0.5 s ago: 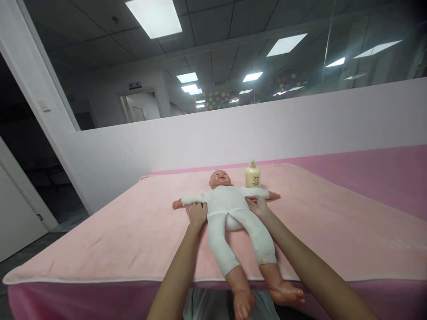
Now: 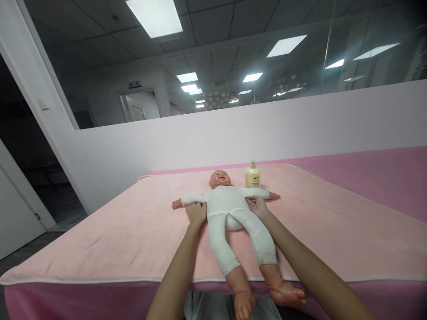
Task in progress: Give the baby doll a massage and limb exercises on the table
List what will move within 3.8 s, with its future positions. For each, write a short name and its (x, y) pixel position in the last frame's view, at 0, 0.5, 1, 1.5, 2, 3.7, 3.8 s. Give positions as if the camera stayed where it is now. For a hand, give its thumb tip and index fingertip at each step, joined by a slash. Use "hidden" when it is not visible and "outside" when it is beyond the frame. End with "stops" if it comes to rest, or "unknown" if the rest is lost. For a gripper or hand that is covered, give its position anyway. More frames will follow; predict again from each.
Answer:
left hand: (204, 202)/(205, 207) (186, 197)/(186, 196) (191, 196)/(186, 196) (192, 197)/(185, 195) stops

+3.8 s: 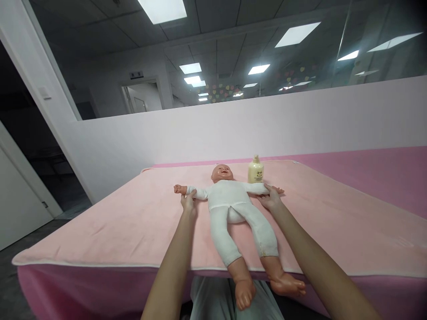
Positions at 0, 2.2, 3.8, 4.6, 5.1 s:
left hand: (197, 191)/(188, 187) (177, 194)/(167, 192) (205, 189)/(197, 188) (179, 192)/(180, 193) (176, 191)/(178, 189)
right hand: (264, 185)/(262, 184) (267, 204)/(265, 198) (256, 197)/(250, 198) (273, 187)/(275, 188) (278, 186)/(276, 188)

